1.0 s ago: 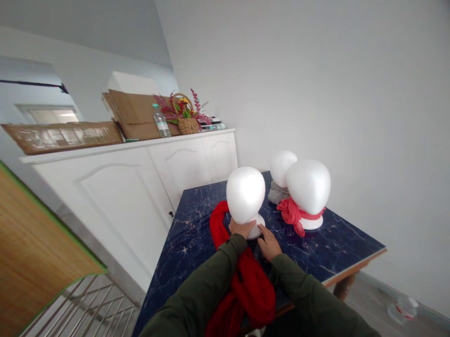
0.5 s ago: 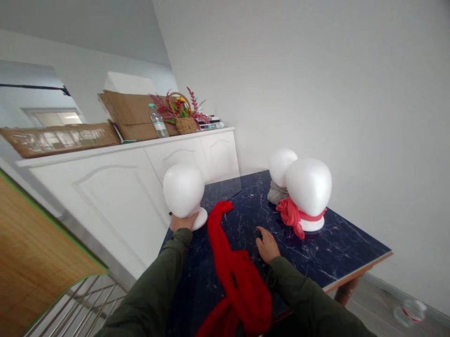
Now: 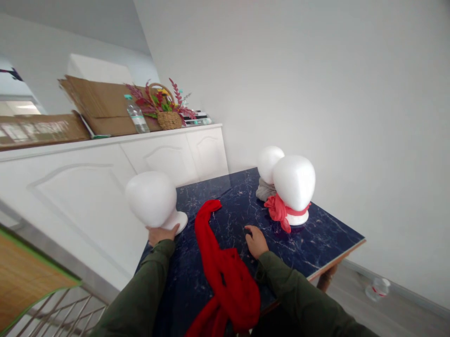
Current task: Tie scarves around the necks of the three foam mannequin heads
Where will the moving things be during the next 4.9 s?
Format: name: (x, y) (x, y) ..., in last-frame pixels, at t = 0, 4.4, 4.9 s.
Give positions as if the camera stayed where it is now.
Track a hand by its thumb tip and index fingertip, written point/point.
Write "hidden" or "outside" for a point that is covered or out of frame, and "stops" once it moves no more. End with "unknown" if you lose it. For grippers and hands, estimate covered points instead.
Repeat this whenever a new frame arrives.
white foam mannequin head: (294, 188) (229, 226) (218, 231)
coral pink scarf: (279, 212) hidden (196, 190)

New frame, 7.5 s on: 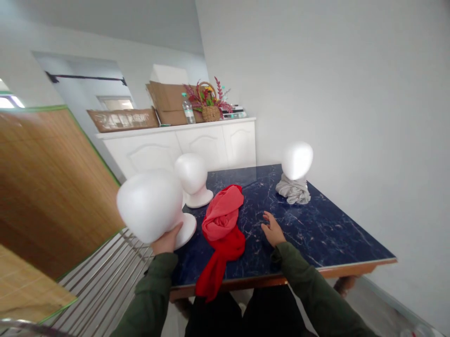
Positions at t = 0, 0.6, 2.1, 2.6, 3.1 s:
white foam mannequin head: (155, 209) hidden (167, 204) stops
white foam mannequin head: (296, 167) (296, 167) hidden hidden (288, 202)
gray scarf: (293, 190) (293, 190) hidden hidden (275, 240)

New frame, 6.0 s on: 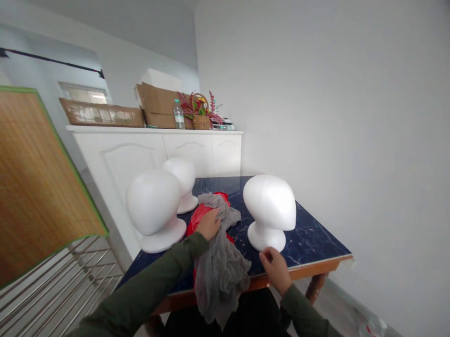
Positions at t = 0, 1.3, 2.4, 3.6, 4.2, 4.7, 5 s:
white foam mannequin head: (269, 210) (194, 221) (128, 254) (118, 245) stops
gray scarf: (220, 260) (224, 226) stops
left hand: (219, 218)/(221, 209) (175, 299)/(159, 270) (144, 303)/(135, 286) (240, 230)/(244, 232) (238, 223)/(239, 218) (236, 227)/(239, 218) (236, 228)/(239, 218)

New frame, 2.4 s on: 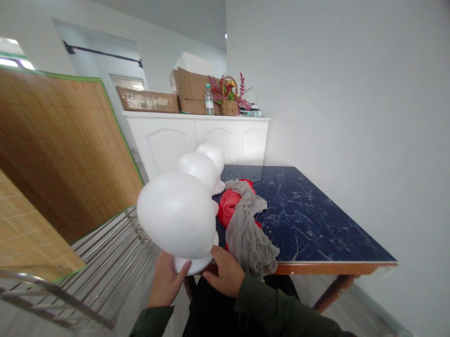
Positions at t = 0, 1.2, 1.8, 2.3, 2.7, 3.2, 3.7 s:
white foam mannequin head: (179, 221) (173, 212) stops
left hand: (189, 262)/(181, 247) (269, 216)/(271, 218) (264, 209)/(266, 205) (263, 213)/(266, 205) stops
right hand: (207, 276)/(204, 248) (263, 221)/(259, 220) (261, 209)/(258, 209) stops

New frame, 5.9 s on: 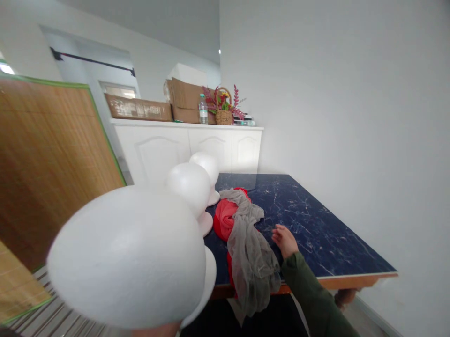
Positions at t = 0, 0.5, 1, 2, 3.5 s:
white foam mannequin head: hidden (309, 225) (316, 213) (323, 209) (323, 209)
gray scarf: (250, 248) (250, 248) (252, 249) (263, 258) (275, 278)
right hand: (276, 229)/(276, 227) (300, 256)/(300, 245) (304, 234)/(322, 222) (278, 269)/(276, 283) (425, 273)/(422, 277)

